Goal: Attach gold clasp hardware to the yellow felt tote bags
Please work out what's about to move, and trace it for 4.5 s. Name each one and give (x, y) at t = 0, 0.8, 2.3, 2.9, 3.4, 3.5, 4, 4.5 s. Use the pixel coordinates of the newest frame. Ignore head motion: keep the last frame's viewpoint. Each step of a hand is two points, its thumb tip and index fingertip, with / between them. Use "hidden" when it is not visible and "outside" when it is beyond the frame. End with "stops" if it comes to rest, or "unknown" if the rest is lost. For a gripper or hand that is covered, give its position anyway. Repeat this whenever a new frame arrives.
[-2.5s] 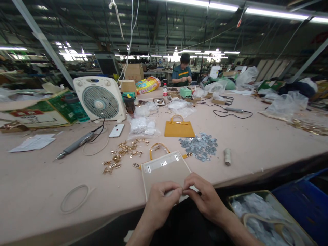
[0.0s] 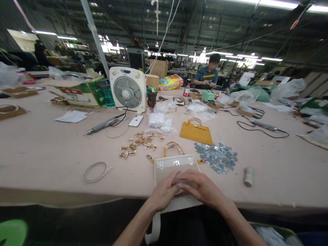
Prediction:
white tape strip: (156, 224) (154, 225) (163, 203) (160, 217) (159, 224) (159, 223) (153, 217) (161, 207)
left hand: (179, 188)/(181, 171) (181, 189)/(183, 191) (177, 184)/(179, 186) (179, 186)/(177, 169) (178, 190)/(181, 181) (177, 189)/(180, 192) (170, 185)/(170, 189) (173, 195)/(177, 195)
right hand: (183, 186)/(177, 181) (182, 187)/(181, 190) (173, 161)/(172, 156) (180, 161)/(178, 161) (180, 188)/(177, 190) (180, 187)/(179, 190) (175, 187)/(173, 190) (157, 163)/(157, 166)

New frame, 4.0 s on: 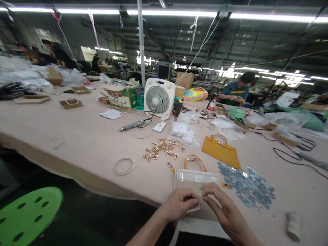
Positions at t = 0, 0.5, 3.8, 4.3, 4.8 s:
white tape strip: (178, 229) (186, 224) hidden hidden hidden
left hand: (198, 200)/(196, 205) (200, 212)/(203, 215) unknown
right hand: (205, 205)/(202, 207) (183, 173)/(182, 176) unknown

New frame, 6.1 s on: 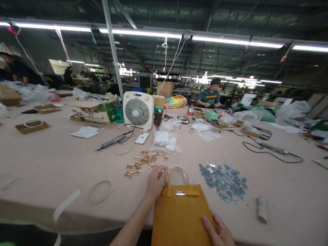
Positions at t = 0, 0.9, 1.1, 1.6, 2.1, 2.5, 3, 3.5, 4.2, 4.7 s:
yellow felt tote bag: (182, 215) (175, 226) (171, 226) (176, 219) (176, 219) (176, 219) (176, 219) (176, 219) (176, 219) (178, 222)
left hand: (166, 171)/(168, 169) (174, 192)/(177, 189) (172, 195)/(176, 189) (124, 197)/(128, 185) (116, 205)/(121, 194) (124, 206)/(129, 200) (128, 202)/(134, 200) (132, 200)/(135, 201) (117, 188)/(120, 174) (171, 189)/(175, 184)
right hand: (204, 219)/(202, 214) (178, 191)/(176, 189) (175, 194)/(174, 190) (171, 203)/(173, 197) (145, 204)/(145, 197) (129, 204)/(126, 203) (134, 202)/(131, 203) (138, 200)/(136, 200) (196, 174)/(197, 175) (195, 176)/(196, 177)

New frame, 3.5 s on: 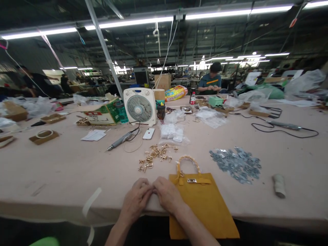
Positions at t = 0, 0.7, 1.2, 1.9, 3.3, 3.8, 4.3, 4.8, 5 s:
left hand: (150, 190)/(154, 191) (134, 182)/(135, 168) (186, 176)/(189, 171) (189, 171)/(191, 167) unknown
right hand: (156, 189)/(155, 190) (210, 159)/(210, 160) (209, 161)/(209, 162) (197, 169)/(194, 168) (193, 172)/(189, 171) (193, 173)/(189, 174) (195, 169)/(193, 175) (195, 171)/(193, 179) (194, 172)/(191, 179)

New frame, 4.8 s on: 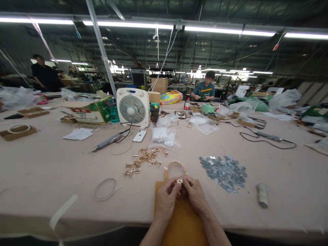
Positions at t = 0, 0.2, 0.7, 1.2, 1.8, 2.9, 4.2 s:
left hand: (181, 185)/(181, 179) (180, 185)/(180, 179) (177, 182)/(176, 178) (179, 184)/(178, 180) (177, 183)/(178, 179) (178, 186)/(180, 181) (180, 196)/(180, 182)
right hand: (182, 179)/(180, 188) (181, 180)/(177, 188) (184, 179)/(182, 178) (181, 182)/(181, 182) (181, 183)/(182, 186) (183, 182)/(181, 184) (191, 178)/(191, 174)

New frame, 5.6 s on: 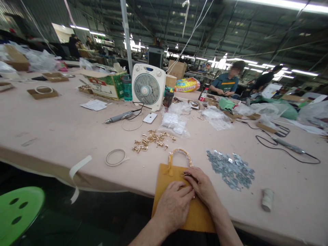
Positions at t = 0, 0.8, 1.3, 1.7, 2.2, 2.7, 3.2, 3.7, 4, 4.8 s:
left hand: (190, 201)/(198, 194) (177, 173)/(173, 169) (180, 169)/(180, 168) (181, 170)/(181, 169) (180, 168)/(180, 169) (180, 169)/(180, 169) (179, 167)/(179, 167) (180, 168)/(179, 168) (180, 170)/(179, 168) (178, 167)/(178, 168)

